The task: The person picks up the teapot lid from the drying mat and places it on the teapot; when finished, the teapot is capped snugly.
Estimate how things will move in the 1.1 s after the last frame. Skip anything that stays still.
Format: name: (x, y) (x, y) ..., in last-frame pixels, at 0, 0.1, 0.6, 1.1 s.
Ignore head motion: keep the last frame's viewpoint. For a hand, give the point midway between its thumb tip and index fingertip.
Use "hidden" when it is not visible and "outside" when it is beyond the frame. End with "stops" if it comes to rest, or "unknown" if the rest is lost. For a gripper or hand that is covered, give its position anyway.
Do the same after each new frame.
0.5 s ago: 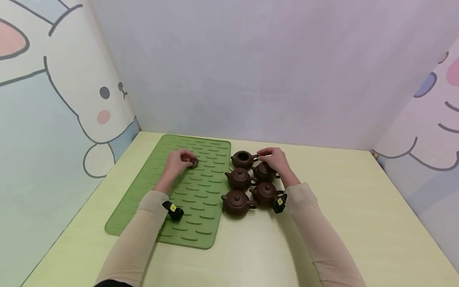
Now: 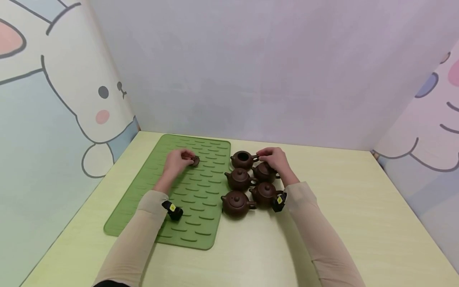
small brown teapot lid: (195, 161) (196, 159) (212, 154) (230, 153)
left hand: (192, 159) (194, 158) (210, 152) (230, 150)

